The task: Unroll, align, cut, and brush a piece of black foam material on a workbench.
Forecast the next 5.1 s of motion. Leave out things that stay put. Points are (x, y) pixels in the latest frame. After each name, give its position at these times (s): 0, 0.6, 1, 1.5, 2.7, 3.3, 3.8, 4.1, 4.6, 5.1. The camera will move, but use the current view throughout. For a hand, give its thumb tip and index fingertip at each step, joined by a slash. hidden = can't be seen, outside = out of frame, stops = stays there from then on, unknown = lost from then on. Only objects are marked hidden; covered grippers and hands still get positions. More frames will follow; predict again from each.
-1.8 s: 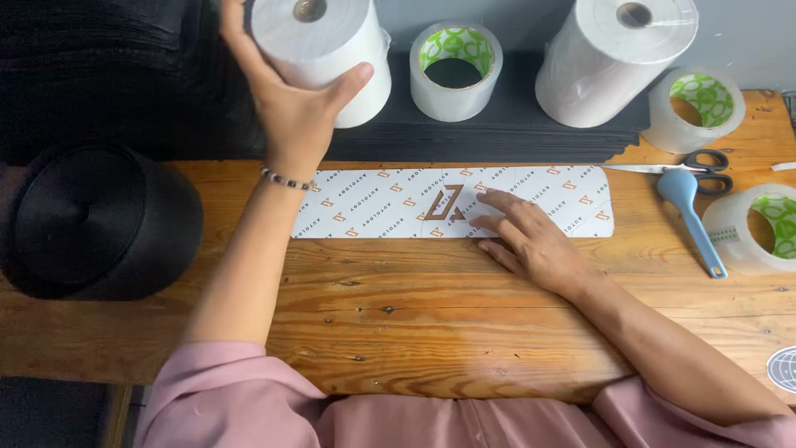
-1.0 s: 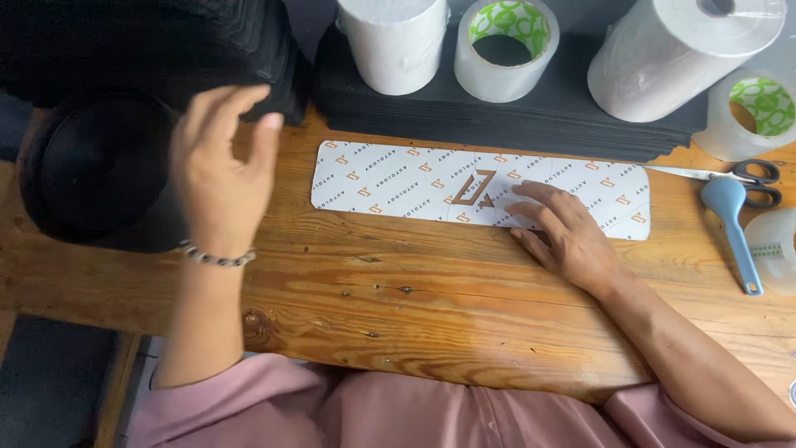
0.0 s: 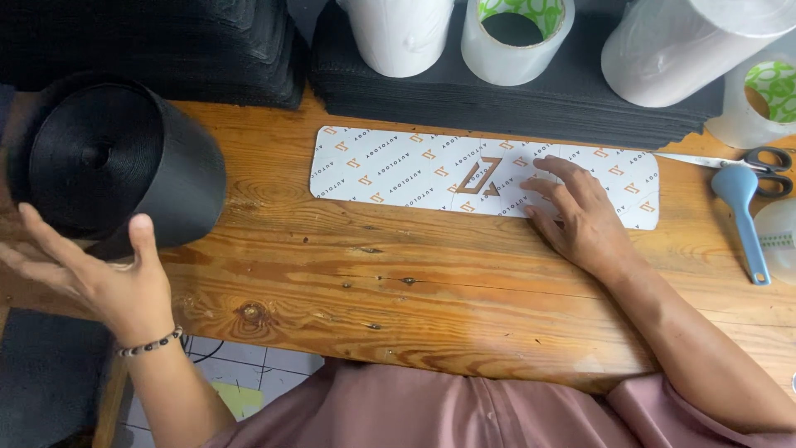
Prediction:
roll of black foam strip: (118, 164) (152, 164) (154, 160) (174, 160) (207, 164) (190, 156) (189, 156) (187, 159) (167, 151) (153, 152)
black logo pad with white printed backing: (483, 177) (483, 177) (483, 177) (483, 174) (498, 183) (487, 148) (485, 156) (485, 143) (488, 125) (488, 110)
left hand: (140, 214)/(20, 209) (298, 239)/(323, 190) (397, 207)/(389, 188) (498, 201)/(489, 192) (515, 190)/(501, 175) (439, 156)/(420, 147) (450, 172)/(411, 162) (452, 171)/(413, 157) (322, 109)/(310, 88) (287, 102)/(285, 82)
right hand: (529, 208)/(528, 183) (530, 204)/(529, 185) (529, 207)/(541, 157) (534, 212)/(545, 165) (558, 205)/(606, 171) (606, 174)/(655, 124) (627, 169)/(692, 146) (606, 177)/(672, 154) (657, 162)/(667, 155) (677, 151)/(688, 147)

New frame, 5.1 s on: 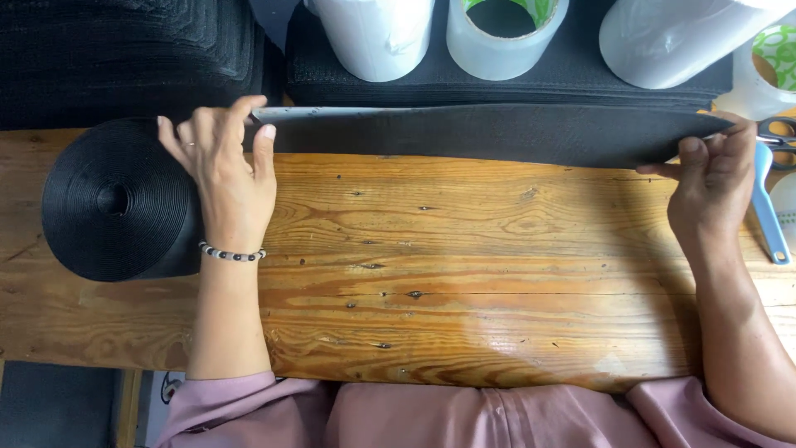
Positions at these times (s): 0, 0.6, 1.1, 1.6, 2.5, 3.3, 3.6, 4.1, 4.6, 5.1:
black logo pad with white printed backing: (485, 111) (499, 115) (501, 111) (501, 124) (498, 119) (502, 118) (503, 119) (502, 119) (508, 119) (509, 130)
left hand: (267, 125)/(262, 103) (303, 140)/(288, 145) (290, 141)/(291, 143) (285, 135)/(272, 143) (276, 133)/(275, 135) (282, 130)/(274, 131) (280, 128)/(274, 129) (275, 128)/(280, 127) stops
right hand: (692, 136)/(704, 130) (682, 140)/(725, 131) (701, 130)/(706, 128) (697, 133)/(707, 147) (689, 139)/(706, 133) (712, 139)/(719, 125) (713, 138)/(722, 123) (718, 133)/(723, 123) (712, 133)/(715, 126) (723, 135)/(729, 132)

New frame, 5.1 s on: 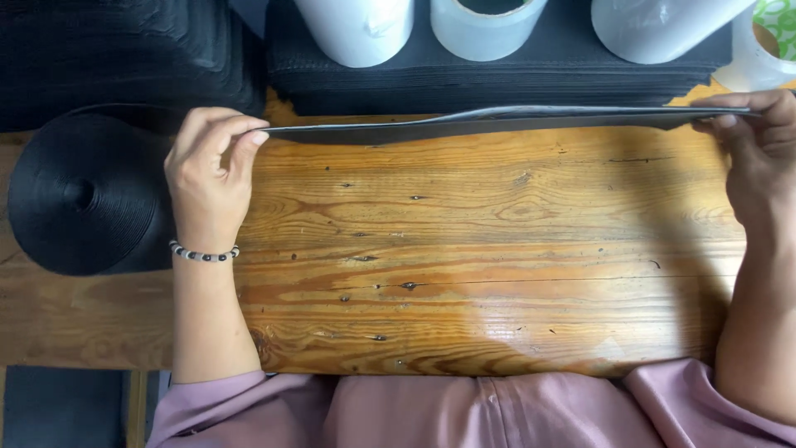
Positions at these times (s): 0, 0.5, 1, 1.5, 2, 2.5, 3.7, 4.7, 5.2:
roll of black foam strip: (90, 192) (85, 202) (75, 213) (86, 219) (97, 207) (89, 209) (129, 200) (143, 202) (144, 202)
black logo pad with white printed backing: (498, 115) (478, 162) (472, 174) (478, 179) (496, 173) (514, 174) (497, 168) (491, 172) (479, 174)
left hand: (258, 125)/(260, 127) (262, 193)/(258, 187) (271, 220)/(272, 212) (301, 223)/(298, 231) (314, 201)/(304, 135) (236, 175)/(238, 138) (342, 179)/(336, 135) (328, 190)/(307, 146) (302, 165)/(301, 144)
right hand: (721, 110)/(728, 107) (705, 135)/(687, 128) (722, 161)/(683, 158) (658, 182)/(662, 137) (678, 186)/(689, 140) (689, 181)/(698, 135) (677, 177)/(692, 132) (689, 158)/(683, 137) (670, 165)/(683, 164)

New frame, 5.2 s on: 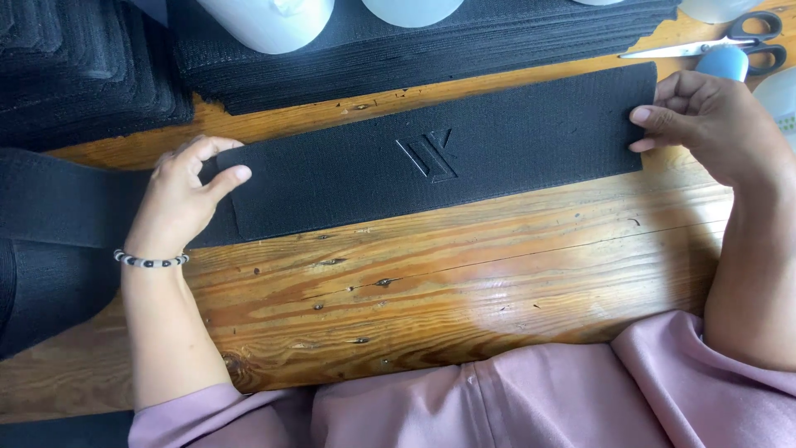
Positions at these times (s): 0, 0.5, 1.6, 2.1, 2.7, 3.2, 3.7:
black logo pad with white printed backing: (438, 153) (436, 154) (437, 148) (441, 147) (447, 148) (465, 149) (478, 148)
left hand: (244, 171)/(239, 147) (245, 174)/(247, 144) (242, 163)/(240, 139) (249, 162)/(243, 149) (259, 167)/(251, 148) (277, 171)/(271, 153) (293, 175)/(287, 159)
right hand: (639, 115)/(653, 111) (641, 106)/(646, 108) (639, 103)/(659, 104) (639, 98)/(659, 96) (644, 96)/(656, 90) (656, 97)/(684, 62) (665, 95)/(698, 63)

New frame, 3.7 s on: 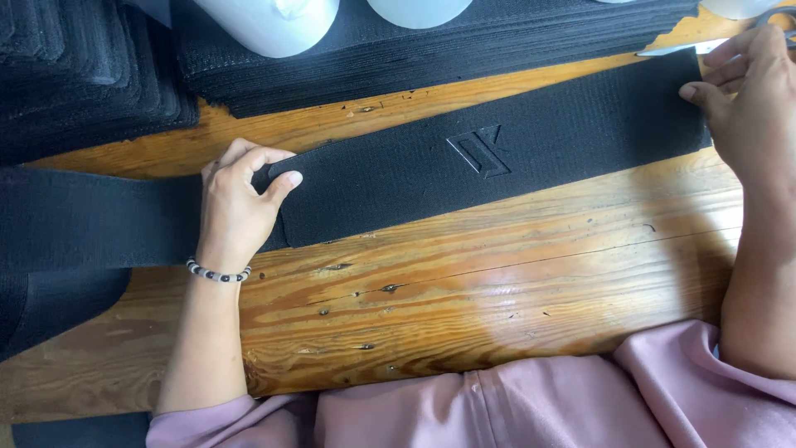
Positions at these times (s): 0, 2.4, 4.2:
roll of black foam strip: (60, 261) (71, 267) (33, 280)
black-handled scissors: (734, 41) (734, 41) (753, 150)
clear tape roll with green core: hidden outside (773, 116)
right hand: (683, 93)/(720, 59) (783, 108)/(779, 62) (726, 163)/(732, 149)

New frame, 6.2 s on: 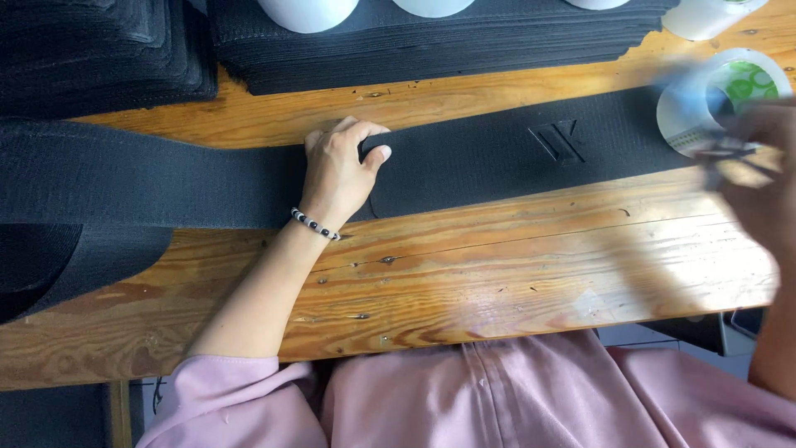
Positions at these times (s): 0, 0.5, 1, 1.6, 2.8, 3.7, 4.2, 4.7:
roll of black foam strip: (77, 221) (72, 222) (61, 222) (64, 210) (77, 215) (82, 217) (100, 218) (87, 213)
black logo pad with white printed backing: (560, 142) (556, 144) (582, 143) (586, 146) (565, 135) (567, 138) (562, 146) (569, 149)
black-handled scissors: (731, 152) (543, 108) (509, 96) (478, 124) (473, 127) (469, 136) (464, 141) (473, 137)
light blue brush: (684, 87) (526, 84) stops
left hand: (383, 151)/(387, 136) (385, 151)/(389, 137) (406, 156)/(407, 138) (382, 174)/(386, 146) (391, 147)/(397, 131) (387, 150)/(388, 142) (390, 153)/(390, 154) (405, 157)/(398, 147)
right hand: (696, 162)/(733, 125) (588, 80)/(566, 62) (464, 151)/(467, 126) (429, 166)/(438, 143) (424, 167)/(431, 142) (425, 177)/(428, 151) (424, 182)/(429, 154) (432, 189)/(435, 158)

